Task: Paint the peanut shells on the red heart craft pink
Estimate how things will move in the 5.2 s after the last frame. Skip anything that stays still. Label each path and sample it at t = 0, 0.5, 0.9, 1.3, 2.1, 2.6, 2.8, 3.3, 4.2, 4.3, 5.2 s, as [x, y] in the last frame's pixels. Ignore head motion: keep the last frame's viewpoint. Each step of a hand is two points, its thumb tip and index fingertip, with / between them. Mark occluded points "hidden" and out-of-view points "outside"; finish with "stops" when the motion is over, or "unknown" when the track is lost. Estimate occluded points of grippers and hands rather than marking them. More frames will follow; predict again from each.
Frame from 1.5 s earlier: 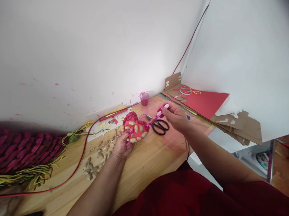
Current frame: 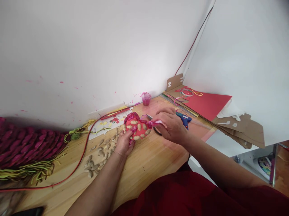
pink and white paint brush: [158, 122] [158, 119] [165, 114] [163, 115] stops
right hand: [153, 123]/[153, 124] [156, 119]/[156, 120] [166, 110]/[165, 113] [166, 108]/[165, 112] stops

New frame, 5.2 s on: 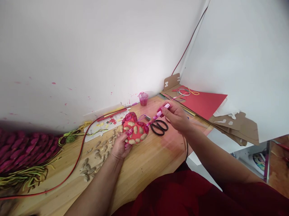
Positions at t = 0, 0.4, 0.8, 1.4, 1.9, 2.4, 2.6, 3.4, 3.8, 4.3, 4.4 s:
red heart craft with peanut shells: [135, 128] [134, 128] [135, 128] [129, 123] [128, 123] [127, 121] [128, 122] stops
pink and white paint brush: [159, 113] [161, 112] [158, 111] [145, 91] [143, 94] [147, 88] [154, 99] [149, 114] [150, 111] [150, 113] [149, 114]
left hand: [133, 130]/[129, 137] [133, 129]/[129, 136] [133, 129]/[128, 136] [132, 126]/[126, 131] [131, 125]/[127, 131] [132, 124]/[127, 128] [132, 124]/[128, 129] [135, 125]/[131, 131] [135, 126]/[131, 132] [134, 126]/[132, 126] [134, 126]/[133, 125]
right hand: [161, 107]/[161, 112] [161, 107]/[162, 112] [159, 105]/[160, 110] [144, 88]/[146, 90] [142, 93]/[144, 95] [146, 86]/[147, 89] [153, 91]/[154, 96] [148, 113]/[149, 115] [149, 108]/[150, 109] [148, 112]/[150, 114] [148, 112]/[149, 115]

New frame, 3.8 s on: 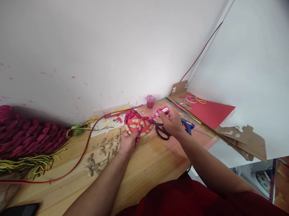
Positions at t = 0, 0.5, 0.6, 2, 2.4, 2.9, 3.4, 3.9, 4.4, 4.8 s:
pink and white paint brush: [159, 113] [159, 116] [158, 117] [155, 123] [155, 123] [158, 118] [158, 119] [157, 119] [156, 121] [154, 122]
left hand: [142, 127]/[137, 132] [142, 127]/[139, 126] [143, 126]/[139, 125] [143, 127]/[142, 126] stops
right hand: [158, 111]/[159, 112] [158, 114]/[159, 117] [158, 114]/[158, 117] [154, 124]/[154, 125] [154, 123]/[155, 125] [157, 117]/[158, 119] [156, 119]/[157, 120] [156, 118]/[156, 120] [154, 121]/[154, 123] [152, 124]/[152, 123]

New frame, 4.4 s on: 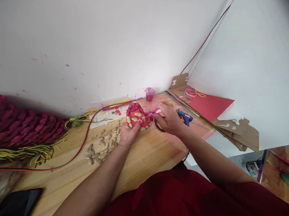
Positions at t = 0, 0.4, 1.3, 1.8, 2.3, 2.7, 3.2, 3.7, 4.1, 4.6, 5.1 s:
pink and white paint brush: [155, 113] [153, 114] [154, 118] [154, 119] [153, 119] [154, 120] [156, 119] [159, 115] [158, 116] [163, 87] [151, 89]
left hand: [144, 120]/[142, 119] [144, 121]/[142, 120] [145, 121]/[143, 120] [145, 121]/[142, 119] [143, 120]/[141, 118] [142, 119]/[139, 117] [140, 118]/[138, 117] [140, 118]/[136, 118] [140, 118]/[135, 119] [139, 118]/[137, 116] [139, 117]/[138, 116]
right hand: [153, 113]/[153, 115] [151, 115]/[151, 115] [152, 118]/[153, 120] [151, 119]/[153, 120] [151, 120]/[153, 121] [153, 120]/[154, 121] [154, 118]/[156, 119] [156, 115]/[158, 117] [156, 115]/[157, 116] [163, 84]/[163, 86] [149, 88]/[151, 90]

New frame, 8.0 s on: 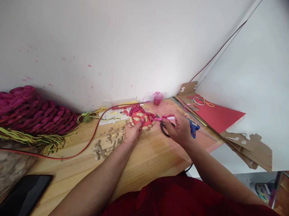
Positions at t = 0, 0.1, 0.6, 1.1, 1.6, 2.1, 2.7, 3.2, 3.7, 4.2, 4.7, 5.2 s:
pink and white paint brush: [163, 119] [162, 119] [162, 121] [162, 121] [161, 123] [161, 125] [159, 127] [160, 128] [162, 124] [166, 117] stops
right hand: [162, 118]/[163, 119] [161, 119]/[162, 120] [160, 120]/[161, 121] [160, 121]/[161, 121] [159, 123]/[160, 123] [158, 125]/[158, 125] [156, 127]/[157, 128] [157, 127]/[158, 128] [160, 124]/[160, 125] [164, 117]/[165, 118] [166, 112]/[167, 114] [164, 116]/[165, 117]

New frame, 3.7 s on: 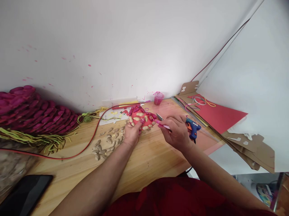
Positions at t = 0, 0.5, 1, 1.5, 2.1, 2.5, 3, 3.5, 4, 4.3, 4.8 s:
pink and white paint brush: [163, 125] [167, 117] [166, 115] [166, 117] [162, 122] [165, 117] [168, 115] [169, 111] [166, 113] stops
right hand: [161, 124]/[161, 125] [165, 117]/[166, 119] [167, 112]/[168, 114] [165, 116]/[166, 118] [159, 122]/[160, 122] [164, 117]/[165, 118] [168, 112]/[169, 114] [168, 109]/[169, 110] [165, 111]/[166, 112] [163, 113]/[165, 115] [164, 114]/[166, 116]

